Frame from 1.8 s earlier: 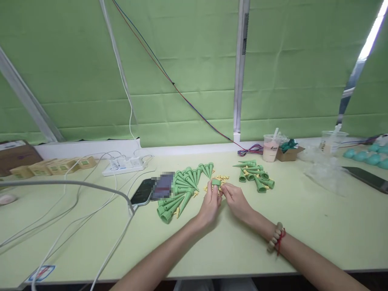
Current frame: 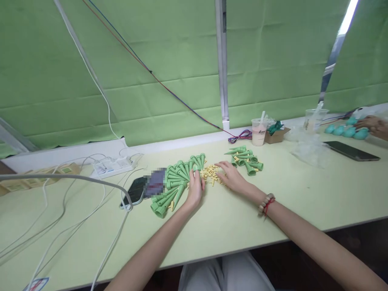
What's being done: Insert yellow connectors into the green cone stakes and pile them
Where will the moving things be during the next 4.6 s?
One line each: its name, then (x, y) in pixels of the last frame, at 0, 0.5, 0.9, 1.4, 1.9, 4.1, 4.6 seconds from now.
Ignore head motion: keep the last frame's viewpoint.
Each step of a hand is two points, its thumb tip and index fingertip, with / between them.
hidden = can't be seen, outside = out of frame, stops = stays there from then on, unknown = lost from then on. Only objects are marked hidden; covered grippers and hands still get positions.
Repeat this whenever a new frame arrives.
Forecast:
green cone stake: (195, 170) (207, 175) hidden hidden hidden (208, 183) (208, 183)
left hand: (198, 170)/(201, 169) (206, 177)/(204, 170) (208, 180)/(205, 177) (210, 181)/(206, 180) (210, 177)/(205, 175) unknown
right hand: (218, 172)/(215, 166) (218, 174)/(212, 168) (223, 173)/(224, 168) (224, 173)/(224, 169) (227, 172)/(223, 170) (266, 264)/(256, 255) unknown

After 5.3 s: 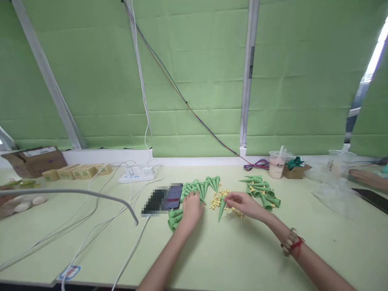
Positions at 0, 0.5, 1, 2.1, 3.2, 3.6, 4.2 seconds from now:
green cone stake: (222, 208) (222, 208) (222, 208) (204, 191) (215, 202) stops
green cone stake: hidden (215, 191) (203, 187) hidden hidden hidden hidden
left hand: (202, 204)/(201, 195) (213, 186)/(211, 177) (208, 192)/(208, 185) (212, 193)/(207, 186) (217, 190)/(220, 200) stops
right hand: (227, 204)/(225, 205) (237, 192)/(233, 192) (234, 194)/(228, 193) (232, 198)/(233, 200) (230, 201)/(226, 199) (231, 200)/(226, 196) (232, 190)/(231, 188)

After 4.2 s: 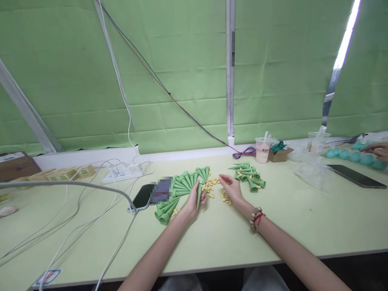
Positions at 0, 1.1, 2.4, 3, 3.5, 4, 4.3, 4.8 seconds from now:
green cone stake: (199, 192) (200, 184) (199, 184) (200, 185) (201, 185) (203, 182) (204, 182) (207, 183)
left hand: (201, 178)/(207, 186) (204, 180)/(206, 176) (205, 181)/(207, 178) (206, 181)/(209, 179) (205, 181)/(209, 178) (206, 181)/(209, 177) (209, 182)/(210, 176) (213, 185)/(210, 175)
right hand: (219, 178)/(218, 177) (209, 186)/(209, 186) (208, 186)/(210, 194) (210, 185)/(209, 193) (209, 189)/(211, 193) (209, 188)/(213, 196) (210, 187)/(216, 197) (212, 186)/(216, 194)

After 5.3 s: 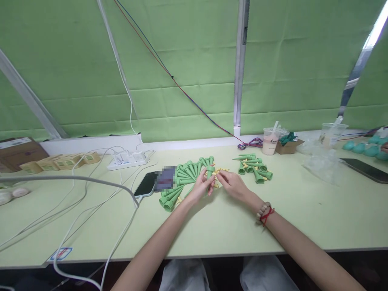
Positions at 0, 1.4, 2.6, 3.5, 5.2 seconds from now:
green cone stake: (210, 174) (240, 160) (241, 159) hidden hidden
left hand: (217, 175)/(214, 166) (211, 174)/(206, 163) (205, 175)/(206, 170) (197, 165)/(190, 163) unknown
right hand: (217, 175)/(222, 184) (243, 153)/(244, 154) (233, 170)/(230, 168) (199, 212)/(196, 202) (228, 178)/(227, 175)

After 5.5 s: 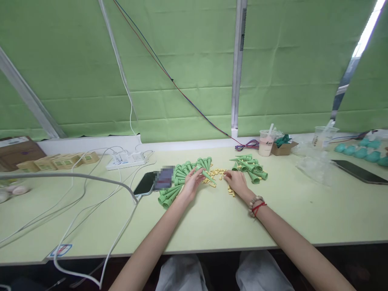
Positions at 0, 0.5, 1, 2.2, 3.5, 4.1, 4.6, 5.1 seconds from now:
green cone stake: (207, 176) (197, 178) (200, 183) (197, 179) (208, 177) (207, 173) (208, 176) (207, 181)
left hand: (203, 169)/(199, 167) (194, 171)/(195, 166) (199, 169)/(208, 168) (198, 168)/(202, 167) (209, 173)/(205, 164) (211, 176)/(209, 168) (212, 180)/(212, 172) (210, 175)/(210, 172)
right hand: (226, 176)/(223, 175) (211, 186)/(207, 177) (211, 186)/(206, 182) (208, 186)/(206, 186) (215, 171)/(214, 171) (215, 173)/(214, 176) (213, 176)/(216, 185) (214, 171)/(216, 183)

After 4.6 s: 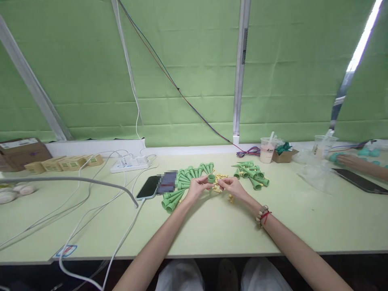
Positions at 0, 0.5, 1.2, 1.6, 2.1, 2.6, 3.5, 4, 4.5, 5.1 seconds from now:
green cone stake: (212, 180) (210, 185) (205, 183) (203, 183) (204, 184) (205, 183) (204, 184) (205, 183) (205, 185) (208, 183)
left hand: (215, 185)/(215, 177) (214, 179)/(213, 177) (208, 172)/(207, 172) (206, 172)/(205, 172) (207, 173)/(206, 173) (207, 173)/(207, 173) (207, 174)/(208, 174) (208, 174)/(208, 174) (208, 174)/(208, 174) (211, 176)/(212, 174)
right hand: (216, 180)/(219, 190) (217, 176)/(219, 188) (228, 169)/(217, 173) (229, 171)/(218, 174) (221, 174)/(221, 177) (226, 172)/(221, 174) (220, 176)/(218, 175) (218, 177)/(216, 178) (218, 178)/(216, 179) (215, 180)/(214, 181)

